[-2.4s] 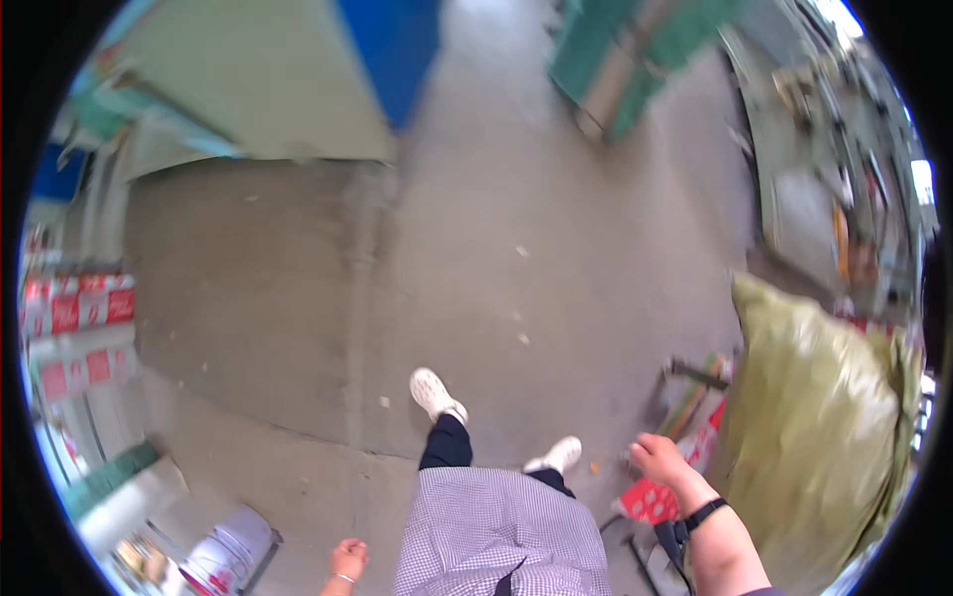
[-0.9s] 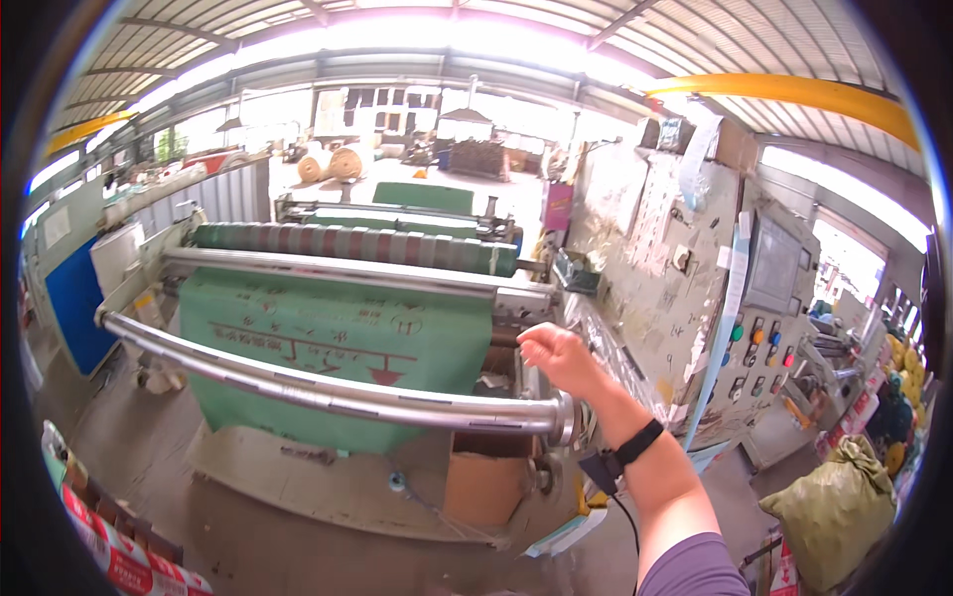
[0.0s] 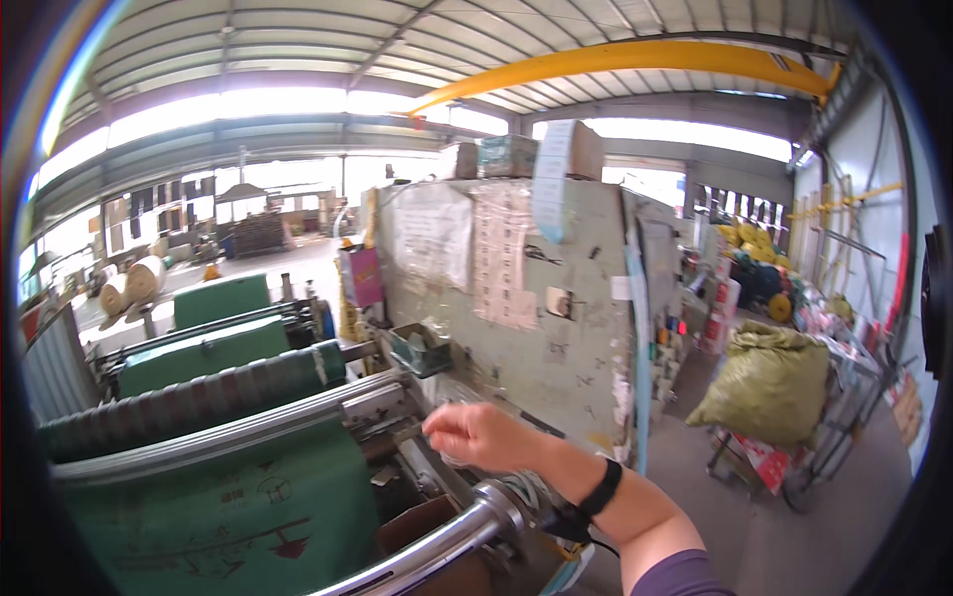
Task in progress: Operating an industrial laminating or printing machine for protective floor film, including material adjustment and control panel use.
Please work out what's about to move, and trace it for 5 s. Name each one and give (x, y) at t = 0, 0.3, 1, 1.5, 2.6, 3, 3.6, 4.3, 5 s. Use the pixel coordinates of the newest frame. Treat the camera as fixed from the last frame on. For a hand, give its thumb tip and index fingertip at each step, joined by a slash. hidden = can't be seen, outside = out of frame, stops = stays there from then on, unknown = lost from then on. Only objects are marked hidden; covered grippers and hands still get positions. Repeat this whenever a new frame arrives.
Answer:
left hand: outside outside (649, 586)/(640, 579) (683, 484)/(674, 483) (686, 539)/(680, 553) outside outside unknown
right hand: (435, 444)/(432, 431) (582, 552)/(570, 537) (794, 512)/(789, 511) (764, 421)/(760, 420) (668, 433)/(661, 436) (692, 498)/(682, 504) outside outside outside

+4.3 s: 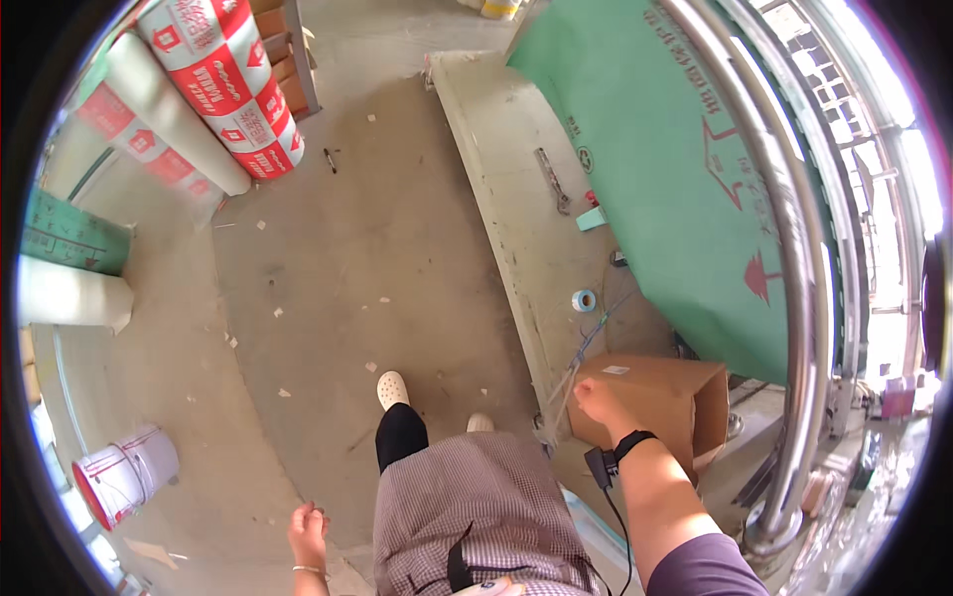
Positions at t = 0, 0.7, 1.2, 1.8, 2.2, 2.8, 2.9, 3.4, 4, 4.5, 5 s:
blue-backed label roll: (584, 301) (586, 310) (461, 305) (262, 175) outside outside outside outside outside hidden hidden
left hand: (317, 512)/(314, 504) (359, 536)/(353, 540) (392, 432)/(367, 408) (245, 162)/(291, 157) outside outside outside unknown
right hand: (575, 388)/(576, 389) (580, 319)/(588, 314) (469, 328)/(466, 317) (297, 200)/(298, 127) outside outside outside unknown

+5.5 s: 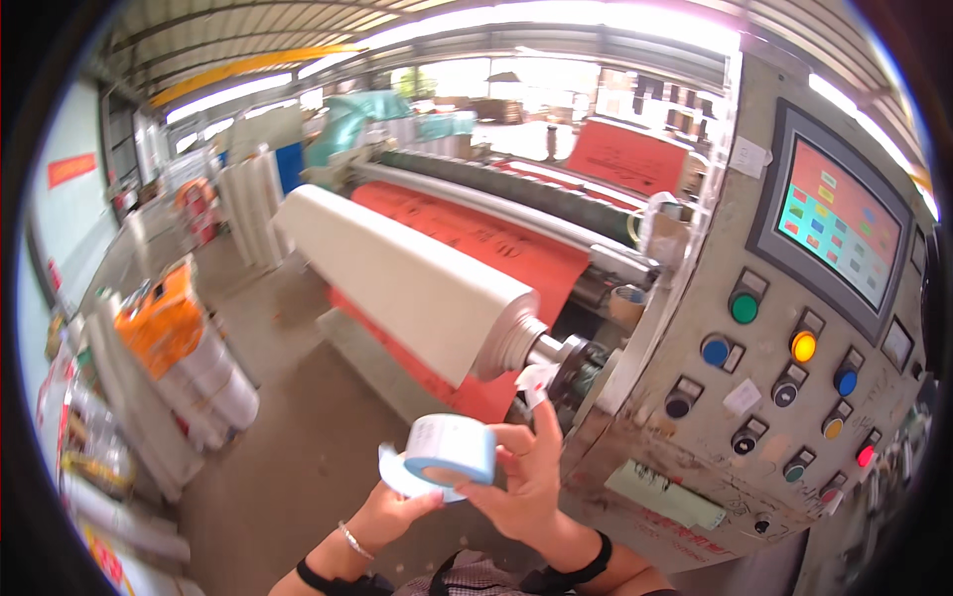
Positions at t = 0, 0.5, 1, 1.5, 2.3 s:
blue-backed label roll: (450, 454) (494, 297) (649, 156) (728, 37) (701, 209)
small white label with red mark: (536, 381) (578, 276) (688, 109) outside (721, 169)
left hand: (440, 495)/(440, 454) (416, 291)/(421, 263) (404, 290)/(428, 249) (399, 291)/(426, 253) (409, 286)/(427, 252)
right hand: (459, 487)/(534, 400) (481, 324)/(565, 278) (642, 167)/(690, 119) (723, 34)/outside (695, 203)/(731, 168)

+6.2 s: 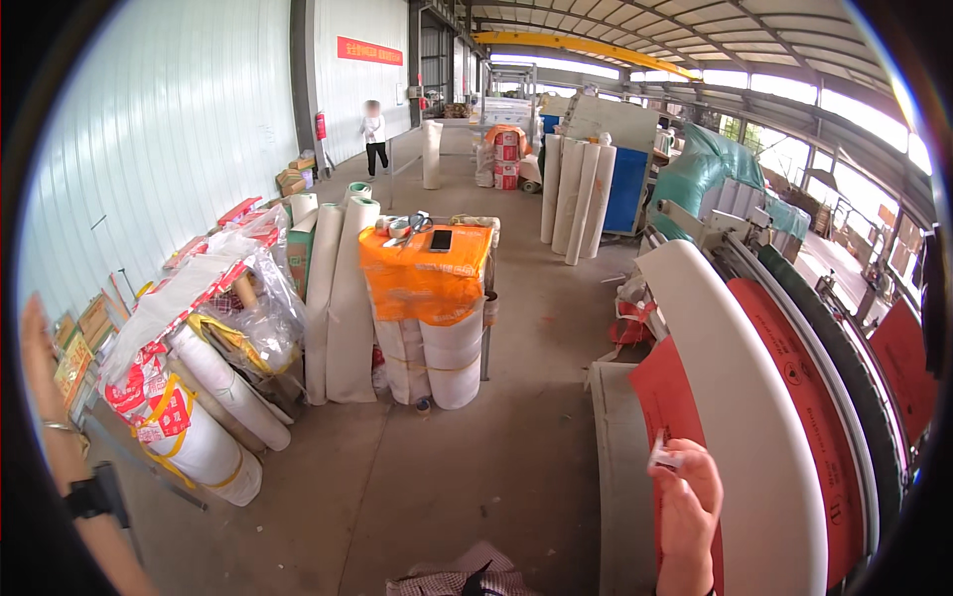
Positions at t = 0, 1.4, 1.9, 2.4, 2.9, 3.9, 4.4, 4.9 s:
small white label with red mark: (660, 451) (657, 466) (728, 567) hidden hidden hidden hidden hidden
small white square label: hidden (591, 507) (678, 594) hidden hidden hidden hidden hidden
large roll of white sheet material: (752, 417) (752, 417) (752, 417) (752, 417) (815, 543) (800, 526) (779, 481) (727, 461)
left hand: (43, 307)/(46, 304) (582, 498)/(576, 477) (693, 587)/(679, 555) outside/(792, 594) outside/(816, 562) (779, 572)/(816, 533) (683, 307)/(688, 323) (541, 387)/(542, 382)
right hand: (678, 481)/(677, 458) (658, 513)/(662, 476) outside/(715, 573) unknown

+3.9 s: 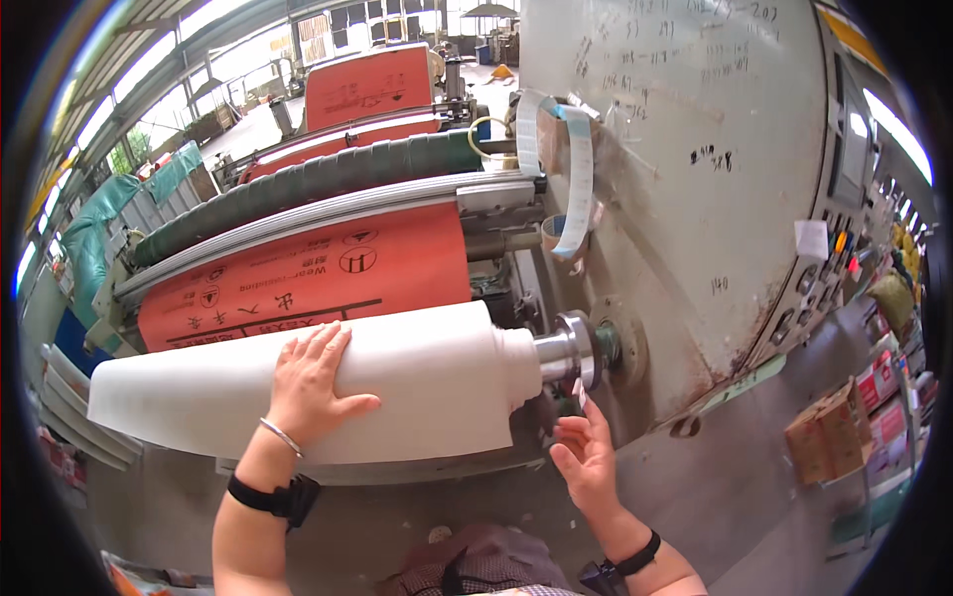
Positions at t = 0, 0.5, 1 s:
small white label with red mark: (579, 392) (562, 415) hidden
large roll of white sheet material: (305, 387) (256, 404) (275, 403)
left hand: (372, 402)/(344, 334) (138, 413)/(154, 407) (227, 561)/(225, 555)
right hand: (556, 446)/(579, 404) (530, 410)/(547, 397) (570, 570)/(591, 564)

